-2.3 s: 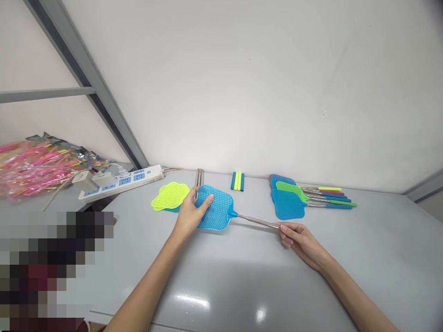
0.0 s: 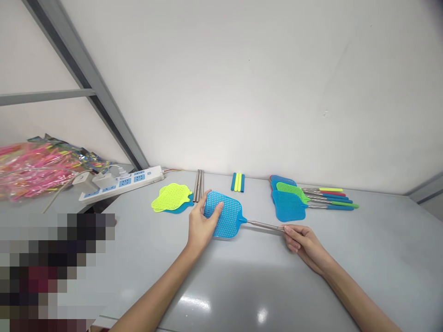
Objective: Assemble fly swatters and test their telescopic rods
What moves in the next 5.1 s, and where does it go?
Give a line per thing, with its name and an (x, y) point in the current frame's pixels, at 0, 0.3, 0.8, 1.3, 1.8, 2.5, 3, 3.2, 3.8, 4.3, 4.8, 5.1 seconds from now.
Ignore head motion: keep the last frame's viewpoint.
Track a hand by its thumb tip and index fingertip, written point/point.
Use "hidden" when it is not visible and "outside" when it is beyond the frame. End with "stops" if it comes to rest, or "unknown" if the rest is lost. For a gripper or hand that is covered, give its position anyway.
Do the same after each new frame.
blue fly swatter with telescopic metal rod: (226, 215) (225, 214) (222, 216) (225, 220) (226, 221) (208, 232) (207, 237) (207, 236) (191, 255) (179, 250) stops
left hand: (222, 205)/(211, 189) (219, 202)/(211, 189) (224, 209)/(226, 206) (231, 217)/(232, 213) (232, 218)/(232, 215) (244, 239)/(245, 239) (244, 243)/(240, 251) (244, 241)/(240, 250) (252, 251)/(251, 258) (247, 239)/(244, 243) (243, 232)/(239, 239) (243, 232)/(239, 240)
right hand: (286, 228)/(280, 230) (285, 227)/(278, 229) (285, 226)/(280, 233) (285, 230)/(279, 233) (286, 230)/(283, 236) (282, 234)/(276, 239) (281, 236)/(274, 242) (281, 235)/(274, 242) (270, 239)/(256, 241) (263, 205)/(254, 206) (252, 188)/(249, 182) (246, 187)/(247, 182)

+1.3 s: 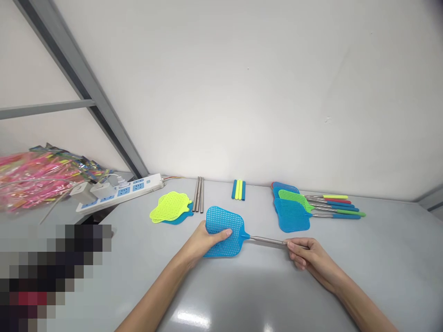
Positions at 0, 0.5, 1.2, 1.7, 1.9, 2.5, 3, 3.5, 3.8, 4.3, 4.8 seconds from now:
blue fly swatter with telescopic metal rod: (226, 231) (227, 233) (208, 244) (208, 251) (207, 250) (190, 271) (177, 266) (174, 264) (175, 265) (170, 264) (169, 265)
blue handle grip: (244, 190) (244, 190) (244, 190) (244, 190) (244, 190) (244, 190) (244, 190) (244, 190) (252, 192) (250, 199) (266, 222)
left hand: (232, 229)/(233, 225) (233, 231)/(234, 226) (246, 254)/(247, 253) (247, 257)/(242, 266) (247, 255)/(242, 264) (255, 267)/(254, 273) (249, 253)/(246, 256) (245, 245)/(241, 252) (246, 246)/(241, 254) (240, 239)/(236, 247) (239, 236)/(236, 245)
right hand: (290, 243)/(283, 245) (291, 243)/(287, 248) (286, 247)/(280, 252) (286, 250)/(279, 255) (285, 248)/(279, 255) (274, 253)/(259, 255) (265, 215)/(256, 216) (254, 196)/(250, 190) (248, 194)/(248, 189) (247, 201)/(249, 202) (267, 228)/(272, 211)

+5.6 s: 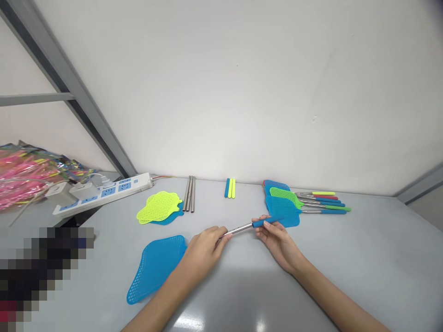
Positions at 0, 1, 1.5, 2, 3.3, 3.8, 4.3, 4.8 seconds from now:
blue fly swatter with telescopic metal rod: (159, 265) (161, 262) (159, 259) (160, 250) (164, 246) (163, 249) (161, 269) (157, 269)
blue handle grip: (268, 220) (268, 225) (261, 228) (270, 224) (260, 231) (256, 233) (255, 254) (253, 263)
left hand: (230, 234)/(228, 244) (231, 235)/(229, 246) (231, 236)/(231, 239) (227, 234)/(230, 233) (231, 237)/(237, 231) (232, 239)/(238, 233) (248, 261)/(243, 244) (252, 264)/(249, 251)
right hand: (266, 223)/(262, 219) (264, 225)/(260, 221) (267, 222)/(264, 214) (277, 219)/(276, 213) (263, 231)/(261, 228) (279, 216)/(269, 208) (264, 225)/(254, 229) (261, 232)/(249, 233)

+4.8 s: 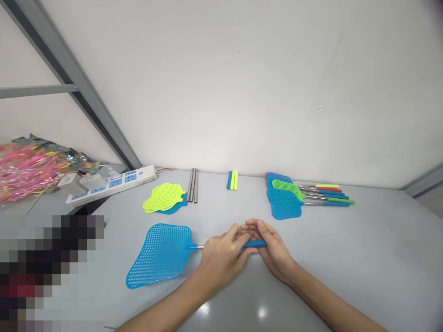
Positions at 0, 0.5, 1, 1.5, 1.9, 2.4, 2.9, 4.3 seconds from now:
blue fly swatter with telescopic metal rod: (163, 253) (166, 261) (168, 233) (192, 216) (187, 229) (185, 232) (188, 233) (198, 204)
blue handle grip: (253, 243) (255, 247) (248, 238) (259, 228) (260, 235) (257, 238) (262, 236) (266, 229)
left hand: (253, 250)/(250, 239) (252, 251)/(253, 248) (250, 241)/(247, 234) (240, 229)/(239, 228) (232, 234)/(235, 240) (233, 236)/(236, 244) (239, 236)/(243, 240) (215, 207)/(219, 218)
right hand: (262, 220)/(250, 222) (259, 226)/(246, 220) (256, 224)/(241, 226) (262, 223)/(256, 238) (262, 232)/(260, 246) (259, 234)/(257, 250) (264, 231)/(260, 244) (267, 223)/(258, 232)

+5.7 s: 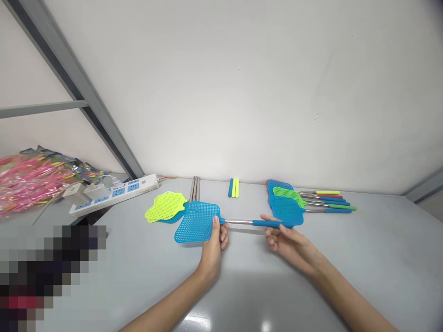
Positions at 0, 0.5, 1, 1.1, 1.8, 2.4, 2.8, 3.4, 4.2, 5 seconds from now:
blue fly swatter with telescopic metal rod: (199, 222) (210, 232) (207, 239) (207, 240) (207, 238) (206, 236) (205, 236) (204, 234) (202, 232) (199, 227)
blue handle grip: (272, 224) (291, 250) (285, 245) (285, 243) (286, 242) (288, 238) (289, 238) (290, 236) (293, 234) (297, 234)
left hand: (220, 218)/(227, 233) (239, 233)/(239, 252) (244, 236)/(243, 251) (244, 237)/(243, 252) (240, 233)/(236, 248) (239, 230)/(232, 249) (239, 228)/(231, 249) (239, 226)/(230, 248) (236, 225)/(226, 243) (230, 221)/(222, 239)
right hand: (279, 226)/(264, 218) (249, 235)/(248, 252) (243, 237)/(250, 255) (243, 237)/(251, 255) (244, 236)/(251, 251) (246, 234)/(254, 248) (247, 233)/(255, 248) (248, 232)/(258, 246) (251, 230)/(261, 245) (255, 229)/(264, 243)

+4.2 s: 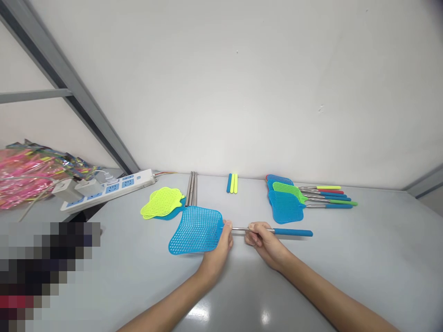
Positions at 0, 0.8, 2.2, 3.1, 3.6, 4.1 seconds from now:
blue fly swatter with telescopic metal rod: (198, 230) (195, 225) (188, 218) (185, 219) stops
blue handle grip: (293, 231) (297, 232) (303, 229) (304, 232) stops
left hand: (234, 222)/(223, 240) (228, 218)/(220, 237) (219, 212)/(212, 229) (216, 213)/(224, 229) (221, 216)/(229, 233) (221, 217)/(230, 234)
right hand: (250, 227)/(260, 242) (253, 226)/(263, 240) (260, 222)/(270, 237) (261, 221)/(265, 238) stops

